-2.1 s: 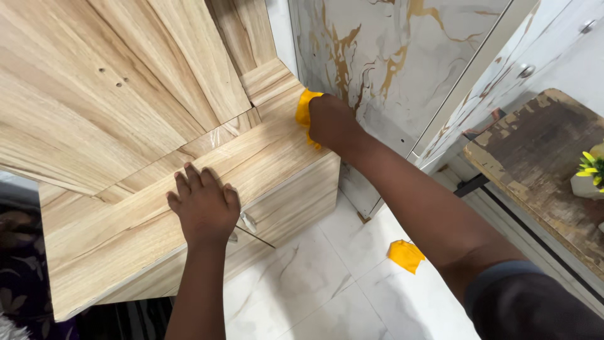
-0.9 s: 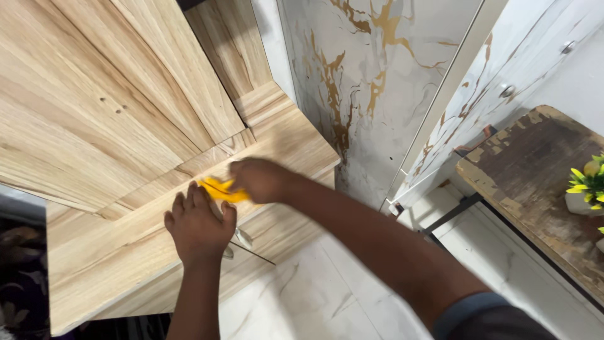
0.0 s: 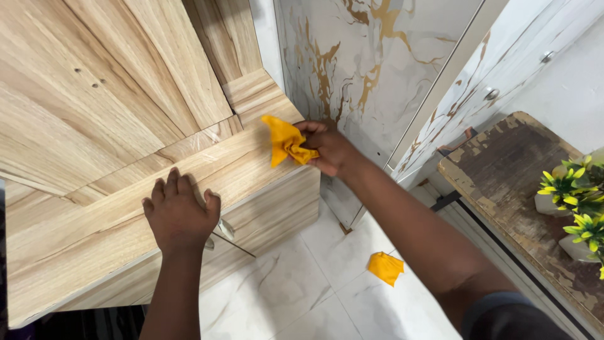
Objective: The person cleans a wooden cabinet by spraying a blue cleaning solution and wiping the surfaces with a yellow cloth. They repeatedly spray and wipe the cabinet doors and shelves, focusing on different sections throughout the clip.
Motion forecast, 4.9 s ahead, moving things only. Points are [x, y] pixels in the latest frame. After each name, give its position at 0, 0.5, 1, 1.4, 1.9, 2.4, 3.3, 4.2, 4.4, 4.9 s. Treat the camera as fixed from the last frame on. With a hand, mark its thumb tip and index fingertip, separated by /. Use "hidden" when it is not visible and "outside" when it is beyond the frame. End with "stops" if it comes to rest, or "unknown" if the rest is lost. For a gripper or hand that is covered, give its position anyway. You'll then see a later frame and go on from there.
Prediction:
yellow cloth: [286, 142] [290, 124] [288, 136] [258, 116] [240, 82] [288, 121] [236, 165] [239, 169] [242, 174] [235, 174]
right hand: [301, 144]/[292, 133] [309, 128]/[295, 122] [301, 151]/[291, 147] [266, 125]/[268, 122] [247, 88]/[249, 86] [292, 142]/[291, 138] [229, 175]/[233, 158] [230, 174]/[231, 152] [235, 176]/[235, 155] [224, 175]/[227, 155]

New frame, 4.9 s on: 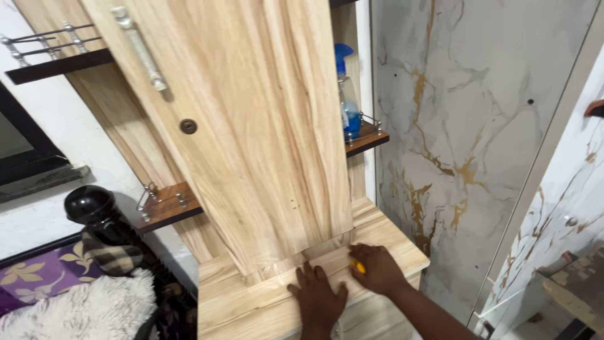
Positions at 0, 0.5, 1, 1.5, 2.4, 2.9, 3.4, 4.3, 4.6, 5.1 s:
yellow cloth: [359, 267] [369, 260] [370, 263] [362, 261] [331, 282] [324, 274] [234, 147] [237, 166] stops
blue spray bottle: [347, 99] [347, 99] [347, 99] [347, 99] [347, 99] [347, 99] [347, 99] [346, 107] [362, 95] [356, 108]
left hand: [343, 284]/[316, 265] [344, 290]/[315, 271] [352, 291]/[320, 274] [348, 315]/[329, 273] [333, 284]/[324, 268] [330, 274]/[319, 270] [253, 159]/[231, 124] [255, 168]/[226, 135] stops
right hand: [351, 267]/[351, 252] [358, 255]/[357, 252] [362, 265]/[363, 257] [354, 261]/[357, 254] [326, 246]/[329, 262] [363, 121]/[362, 126] [359, 87]/[375, 83] [330, 82]/[344, 71] [351, 61]/[362, 48] [321, 75]/[329, 76]

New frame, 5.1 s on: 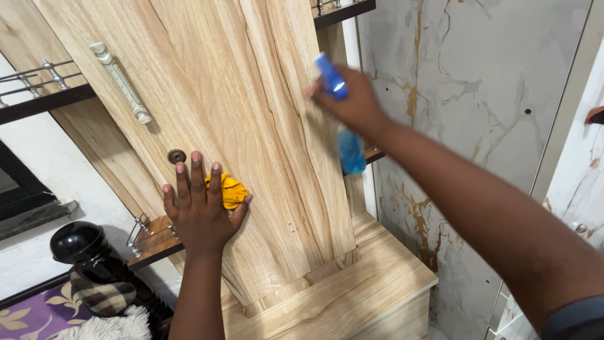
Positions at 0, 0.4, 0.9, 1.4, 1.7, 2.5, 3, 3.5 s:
blue spray bottle: [344, 123] [310, 154] [310, 160] [303, 178] [293, 188] [317, 175] [337, 166] [340, 208]
right hand: [306, 92]/[315, 92] [269, 150]/[283, 138] [279, 157]/[288, 142] [285, 187]/[289, 164] [275, 191]/[282, 180] [293, 162]/[310, 166] [310, 139]/[320, 139] [330, 181]/[329, 190]

